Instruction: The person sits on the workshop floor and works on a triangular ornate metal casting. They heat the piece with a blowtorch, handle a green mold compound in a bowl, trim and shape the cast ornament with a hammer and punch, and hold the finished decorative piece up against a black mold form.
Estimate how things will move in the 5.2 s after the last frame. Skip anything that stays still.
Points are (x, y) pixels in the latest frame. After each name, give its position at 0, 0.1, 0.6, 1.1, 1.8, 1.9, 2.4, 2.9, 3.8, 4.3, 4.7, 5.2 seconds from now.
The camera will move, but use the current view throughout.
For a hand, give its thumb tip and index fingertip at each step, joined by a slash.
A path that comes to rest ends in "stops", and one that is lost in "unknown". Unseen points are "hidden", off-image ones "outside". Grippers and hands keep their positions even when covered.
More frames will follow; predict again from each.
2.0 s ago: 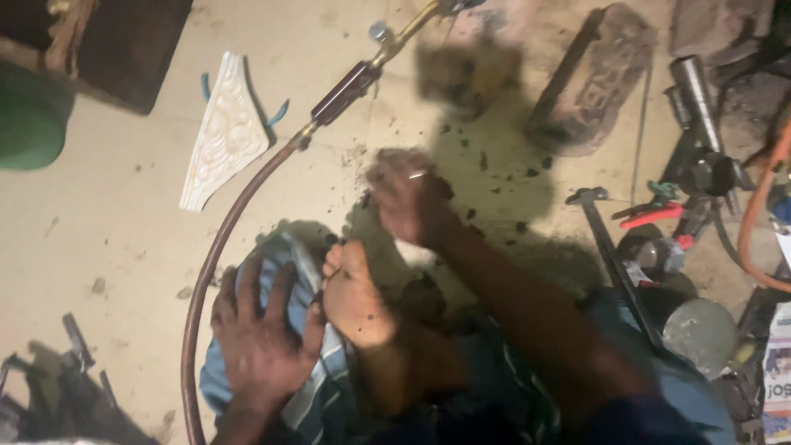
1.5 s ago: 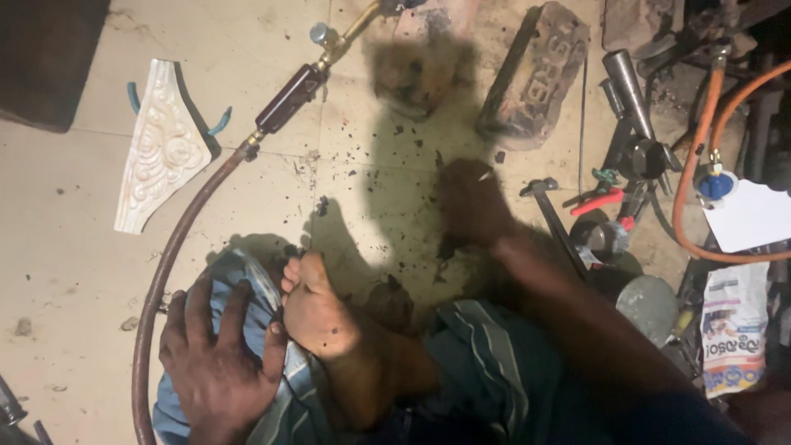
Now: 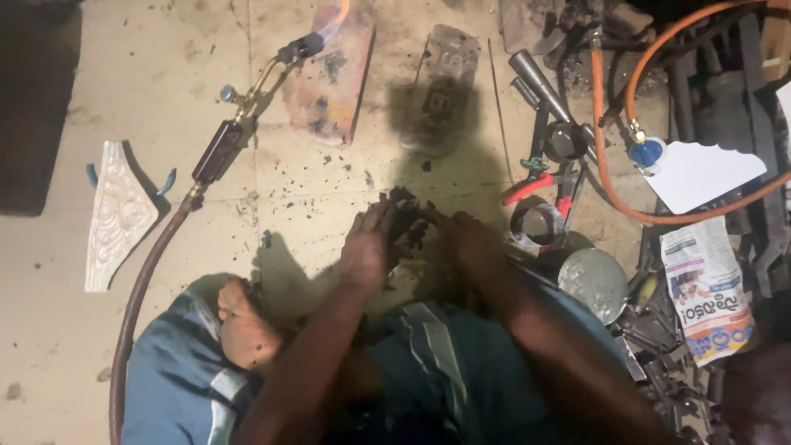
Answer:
small black-handled hammer: (480, 244) (480, 243) (475, 246) (473, 258) (471, 256) (479, 250) (466, 261) (468, 257) (467, 264) (470, 258) (485, 284) (473, 270)
pile of black fragments: (405, 220) (404, 222) (401, 229) (399, 228) (399, 233) (400, 228) (400, 236) (400, 235) (397, 239) (398, 232) (400, 236) (398, 227)
left hand: (396, 244)/(391, 198) (388, 238)/(395, 201) (390, 228)/(388, 219) (390, 242)/(394, 225) (403, 239)/(393, 220) (402, 239)/(393, 221) (395, 231)/(388, 222) (387, 220)/(385, 219) (388, 221)/(383, 215) (396, 233)/(390, 215) (393, 271)/(385, 238) (396, 257)/(393, 241)
right hand: (446, 239)/(433, 209) (442, 243)/(429, 213) (439, 246)/(432, 207) (435, 249)/(432, 232) (442, 259)/(438, 227) (438, 260)/(432, 224) (437, 255)/(429, 224) (432, 256)/(429, 241) (433, 256)/(436, 245) (439, 262)/(430, 229) (447, 289)/(429, 267) (430, 287)/(416, 243)

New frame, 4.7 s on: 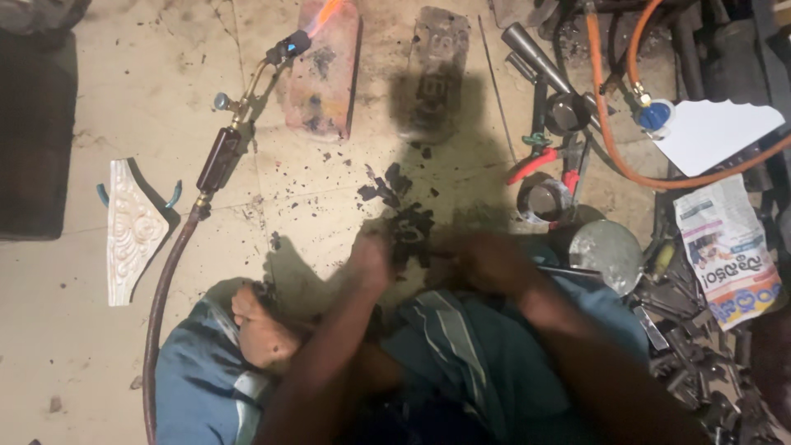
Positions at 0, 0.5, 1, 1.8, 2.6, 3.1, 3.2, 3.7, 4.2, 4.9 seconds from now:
small black-handled hammer: (492, 261) (478, 247) (472, 256) (480, 237) (472, 254) (474, 248) (480, 230) (477, 235) (479, 243) (475, 248)
left hand: (402, 258)/(391, 226) (404, 244)/(399, 227) (406, 243)/(400, 224) (411, 244)/(401, 211) (398, 238)/(399, 213) (391, 231)/(390, 211) (397, 224)/(378, 191) (417, 233)/(407, 190) (421, 230)/(414, 195) (420, 227)/(417, 198)
right hand: (457, 271)/(437, 250) (440, 270)/(422, 228) (434, 274)/(412, 240) (452, 252)/(443, 206) (445, 280)/(421, 239) (445, 259)/(439, 244) (456, 232)/(449, 201) (443, 233)/(445, 217) (444, 240)/(434, 212) (438, 245)/(429, 214)

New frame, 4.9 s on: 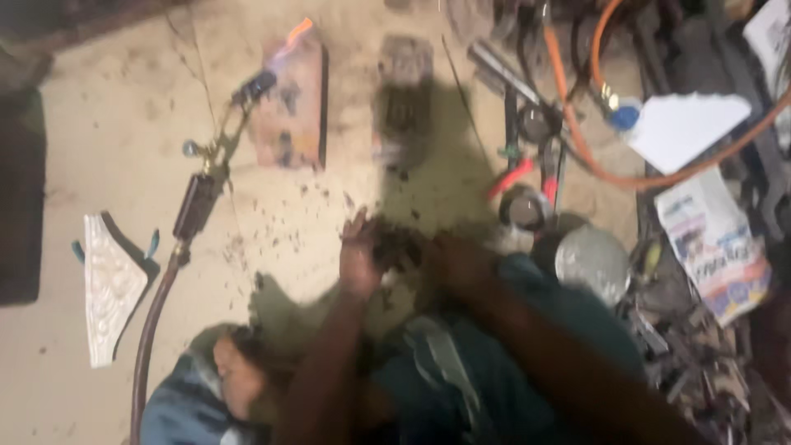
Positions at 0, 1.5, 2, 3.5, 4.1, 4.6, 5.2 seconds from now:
small black-handled hammer: (460, 262) (452, 256) (449, 261) hidden (590, 298) stops
pile of black fragments: (395, 247) (392, 242) (390, 247) (388, 244) (379, 247) (405, 227) (395, 209)
left hand: (402, 246)/(396, 219) (401, 254)/(353, 194) (390, 252)/(344, 194) (280, 211)/(229, 226) (337, 225)/(306, 200) (400, 249)/(398, 208) (360, 220)/(342, 183)
right hand: (423, 263)/(411, 232) (421, 250)/(404, 226) (416, 280)/(403, 236) (405, 158)/(415, 119) (389, 246)/(366, 221) (426, 231)/(414, 197) (438, 234)/(446, 201)

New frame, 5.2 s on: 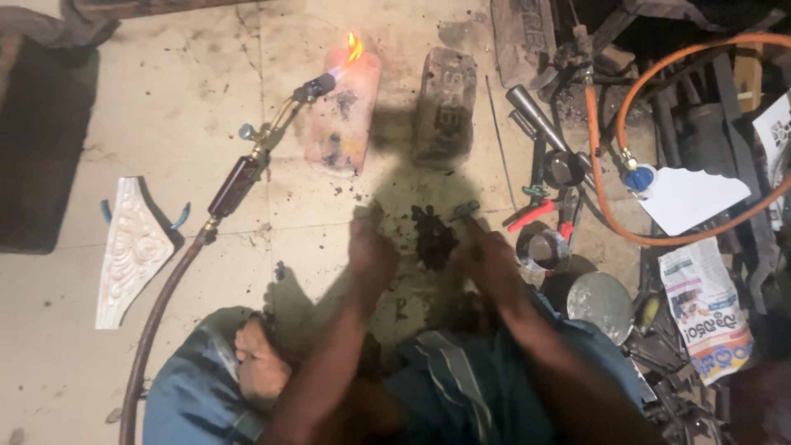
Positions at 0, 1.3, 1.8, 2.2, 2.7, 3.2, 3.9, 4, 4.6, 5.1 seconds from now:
white triangular embossed ornament: (134, 250) (124, 227) (88, 220) (317, 310) (381, 312) (376, 311) (403, 322) (403, 322) (397, 321) (382, 327)
left hand: (388, 234)/(379, 197) (139, 272)/(113, 246) (61, 277)/(66, 268) (241, 360)/(263, 344) (285, 364)/(313, 340) (283, 360)/(303, 326) (319, 373)/(337, 341) (320, 371)/(337, 338) (316, 360)/(328, 336) (300, 375)/(316, 350)

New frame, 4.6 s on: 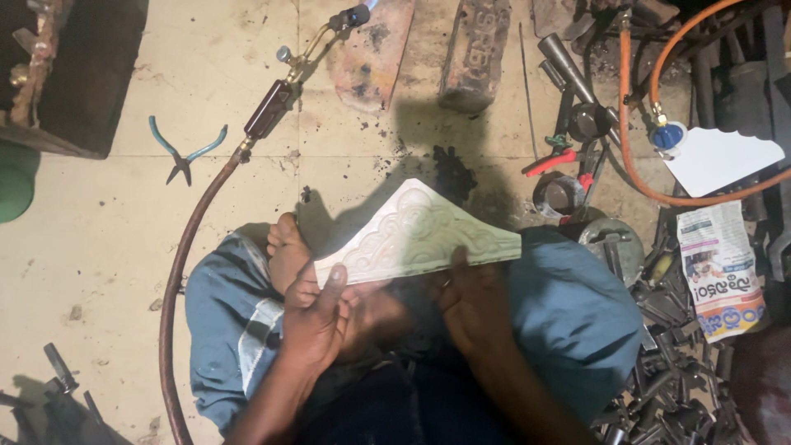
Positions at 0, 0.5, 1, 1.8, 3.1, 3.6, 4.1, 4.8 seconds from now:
white triangular embossed ornament: (417, 236) (402, 240) (403, 243) (380, 248) (557, 234) (574, 236) (582, 235) (598, 240)
small black-handled hammer: (618, 269) (618, 269) (618, 269) hidden (631, 337) (630, 333) (630, 331) (631, 325)
left hand: (340, 266)/(352, 250) (325, 277)/(340, 261) (327, 278)/(337, 259) (302, 292)/(309, 265) (514, 234)/(516, 228) (530, 235)/(527, 222) (539, 236)/(535, 226) (554, 249)/(538, 234)
right hand: (473, 247)/(457, 236) (490, 255)/(482, 237) (483, 253)/(481, 232) (496, 242)/(474, 233) (617, 358)/(637, 332) (616, 352)/(636, 328) stops

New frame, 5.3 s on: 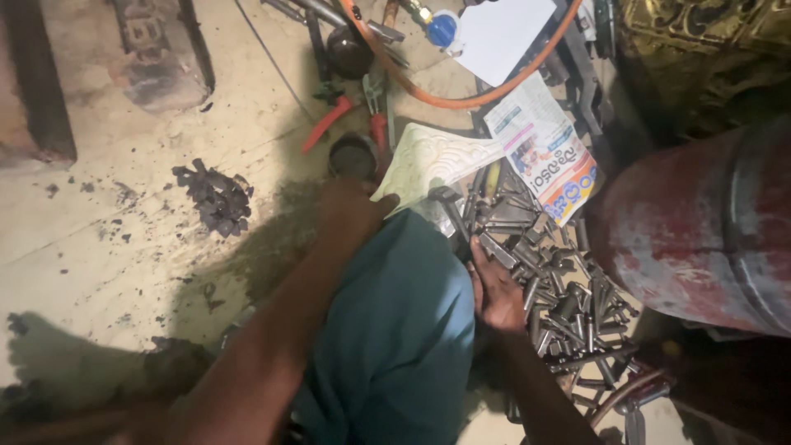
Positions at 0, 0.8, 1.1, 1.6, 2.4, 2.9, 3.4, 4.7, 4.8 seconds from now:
white triangular embossed ornament: (430, 162) (448, 150) (456, 139) (455, 136) (441, 147) (393, 182) (400, 156) (356, 195) (358, 194)
small black-handled hammer: (471, 246) (472, 243) (475, 245) (466, 251) (517, 256) (512, 249) (516, 241) (478, 262) (482, 258)
left hand: (397, 202)/(373, 195) (401, 193)/(395, 168) (418, 193)/(419, 164) (420, 191)/(422, 160) (399, 201)/(399, 163) (329, 232)/(338, 201) (358, 198)/(344, 177) (304, 215)/(300, 212) (303, 213)/(302, 211)
right hand: (473, 269)/(478, 238) (478, 268)/(480, 237) (477, 267)/(483, 242) (472, 277)/(478, 249) (512, 276)/(527, 250) (509, 271)/(521, 242) (512, 261)/(525, 234) (480, 286)/(487, 255) (483, 283)/(489, 254)

